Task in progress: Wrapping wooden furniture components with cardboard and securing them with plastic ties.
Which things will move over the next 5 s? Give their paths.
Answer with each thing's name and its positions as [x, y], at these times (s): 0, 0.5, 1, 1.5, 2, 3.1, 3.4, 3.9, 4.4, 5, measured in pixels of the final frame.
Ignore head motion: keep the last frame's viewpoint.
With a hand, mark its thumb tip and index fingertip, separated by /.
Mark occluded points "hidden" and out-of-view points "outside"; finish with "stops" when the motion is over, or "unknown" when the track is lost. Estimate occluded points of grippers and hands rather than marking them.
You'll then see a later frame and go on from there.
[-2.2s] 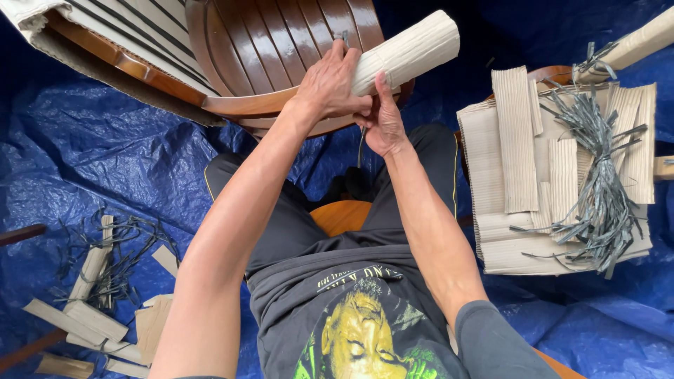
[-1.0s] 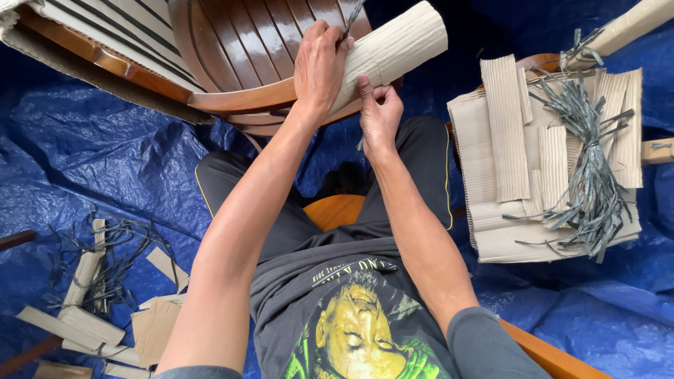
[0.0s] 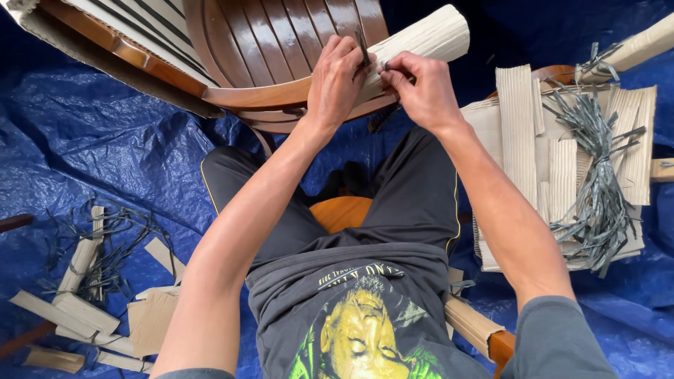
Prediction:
grey plastic tie strip: [369, 61] [374, 60] [385, 83] [393, 57] [373, 68] [379, 80] [380, 83] [380, 77] [382, 55] [368, 65]
left hand: [366, 66]/[361, 61] [366, 74]/[364, 65] [386, 87]/[389, 75] [374, 66]/[375, 54] [360, 66]/[361, 57] [374, 49]/[366, 51] [383, 61]/[382, 51] [374, 41]/[368, 39] [367, 70]/[371, 63] [364, 39]/[371, 34]
right hand: [382, 73]/[384, 73] [376, 54]/[377, 59] [378, 67]/[371, 61] [379, 57]/[372, 73] [373, 75]/[369, 69] [381, 92]/[382, 90] [380, 94]/[380, 92] [388, 92]/[387, 92] [384, 55]/[385, 62] [378, 59]/[375, 74]

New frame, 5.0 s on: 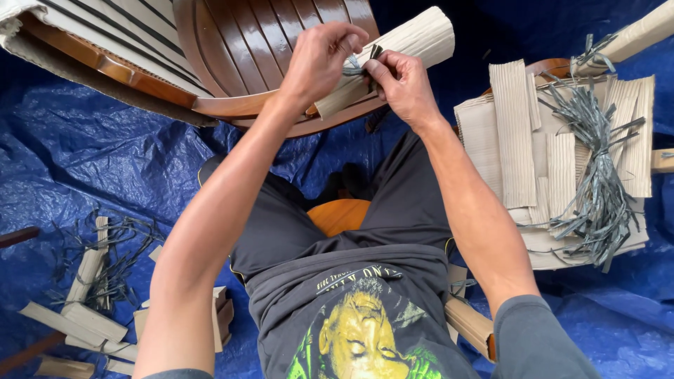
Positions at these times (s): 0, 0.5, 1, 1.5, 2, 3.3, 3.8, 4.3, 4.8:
grey plastic tie strip: [358, 68] [360, 77] [368, 70] [365, 75] [365, 76] [356, 67] [358, 84] stops
bundle of grey plastic ties: [600, 169] [600, 169] [600, 169] [600, 169] [600, 169] [600, 169] [591, 165] outside [588, 188]
left hand: [353, 43]/[360, 38] [362, 72]/[363, 57] [364, 68]/[355, 48] [358, 60]/[370, 55] [358, 67]/[358, 59] [324, 43]/[331, 37] [304, 38]/[309, 40] [314, 47]/[309, 42] [506, 141]/[504, 132]
right hand: [368, 62]/[366, 77] [366, 70]/[373, 79] [367, 73]/[375, 65] [368, 68]/[376, 66] [369, 73]/[375, 75] [591, 123]/[596, 131] [550, 148]/[588, 145] [643, 195]/[653, 193] [556, 220]/[575, 223]

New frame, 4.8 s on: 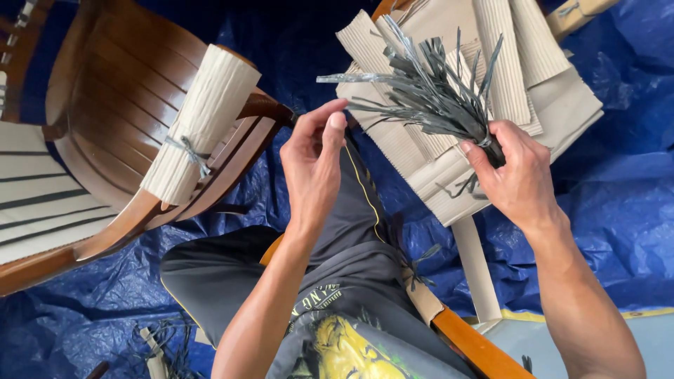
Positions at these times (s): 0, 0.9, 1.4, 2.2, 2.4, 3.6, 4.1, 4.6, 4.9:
grey plastic tie strip: hidden [296, 86] [180, 138] [239, 197] [296, 103] [264, 194] [252, 195] [243, 181] [239, 167]
bundle of grey plastic ties: [453, 111] [478, 97] [482, 102] [430, 129] stops
left hand: [340, 118]/[341, 103] [210, 88]/[230, 77] [90, 175]/[108, 157] [85, 238]/[88, 212] [196, 188]/[152, 170] [195, 136]/[195, 145] [202, 140]/[200, 149] [196, 140]/[192, 129] [168, 132]/[152, 115]
right hand: [465, 144]/[487, 136] [501, 122]/[516, 120] [467, 94]/[486, 57] [184, 91]/[191, 114] [300, 71]/[285, 83] [229, 159]/[235, 162] [230, 160]/[232, 161] [238, 163]/[239, 163] [253, 167]/[248, 164]

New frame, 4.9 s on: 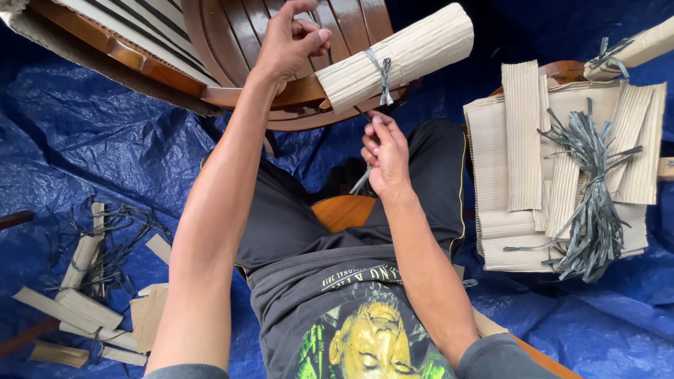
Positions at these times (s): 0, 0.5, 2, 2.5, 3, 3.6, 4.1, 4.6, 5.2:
grey plastic tie strip: [360, 112] [372, 105] [370, 51] [362, 65] [357, 64] [362, 75] [361, 71] [361, 70] [355, 75]
left hand: [328, 36]/[318, 10] [350, 51]/[351, 20] [370, 69]/[362, 62] [361, 56]/[361, 48] [355, 54]/[354, 45] [362, 56]/[356, 45] [360, 53]/[354, 44] [364, 50]/[358, 43] [363, 73]/[361, 65]
right hand: [376, 120]/[370, 115] [402, 111]/[399, 107] outside [440, 85]/[405, 82] [592, 130]/[583, 156] [442, 76]/[440, 66] [483, 105]/[420, 97] [433, 55]/[423, 42] [368, 69]/[362, 71]

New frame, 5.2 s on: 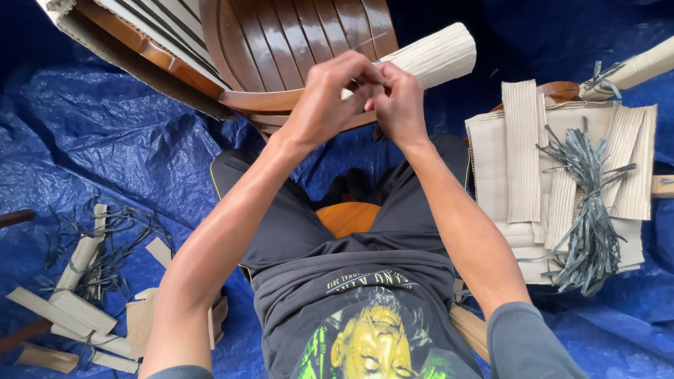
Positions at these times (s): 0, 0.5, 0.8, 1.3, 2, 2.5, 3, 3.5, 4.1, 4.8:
grey plastic tie strip: [363, 82] [362, 82] [354, 96] [368, 97] [359, 101] [371, 117] [378, 100] [353, 93] [363, 97] [361, 92]
left hand: [372, 79]/[371, 71] [344, 33]/[354, 29] [347, 76]/[349, 81] [362, 62]/[353, 81] [349, 32]/[352, 51] [360, 96]/[368, 91] [365, 104]/[366, 99] [351, 53]/[352, 62] [362, 97]/[372, 78] [348, 101]/[340, 98]
right hand: [374, 80]/[368, 81] [356, 84]/[348, 91] [362, 95]/[356, 87] [365, 82]/[368, 79] [375, 122]/[371, 126] [381, 123]/[376, 136] [387, 107]/[381, 100] [365, 105]/[362, 106] [363, 96]/[365, 97] [360, 89]/[358, 100]

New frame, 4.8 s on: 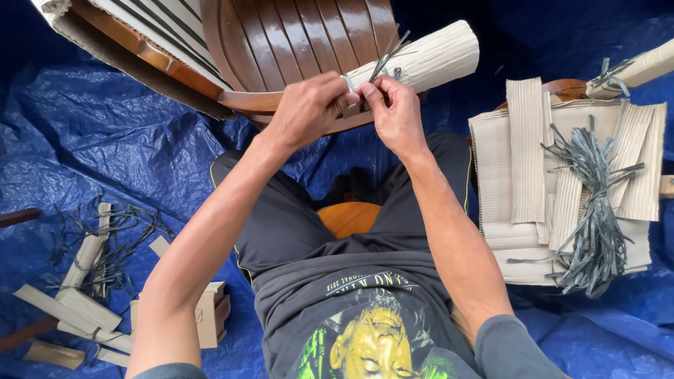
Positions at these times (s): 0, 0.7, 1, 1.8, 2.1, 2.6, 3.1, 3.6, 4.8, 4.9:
grey plastic tie strip: [364, 88] [357, 101] [360, 106] [365, 108] [363, 106] [355, 113] [369, 108] stops
bundle of grey plastic ties: [595, 205] [595, 205] [595, 205] [595, 205] [595, 205] [595, 205] [595, 205] [595, 205] [585, 193] [582, 194]
left hand: [351, 96]/[343, 94] [357, 96]/[361, 79] [357, 91]/[356, 73] [353, 92]/[359, 87] [352, 82]/[354, 77] [352, 87]/[350, 81] [425, 257]/[431, 234] [347, 206]/[342, 176] [415, 208]/[417, 192] [451, 214]/[458, 196]
right hand: [363, 85]/[362, 96] [365, 102]/[368, 94] [359, 97]/[369, 94] [368, 100]/[370, 94] [368, 109]/[369, 105] [359, 133]/[364, 136] [323, 199]/[329, 198] [385, 209]/[392, 207] [558, 197]/[575, 185] [547, 197]/[562, 182]

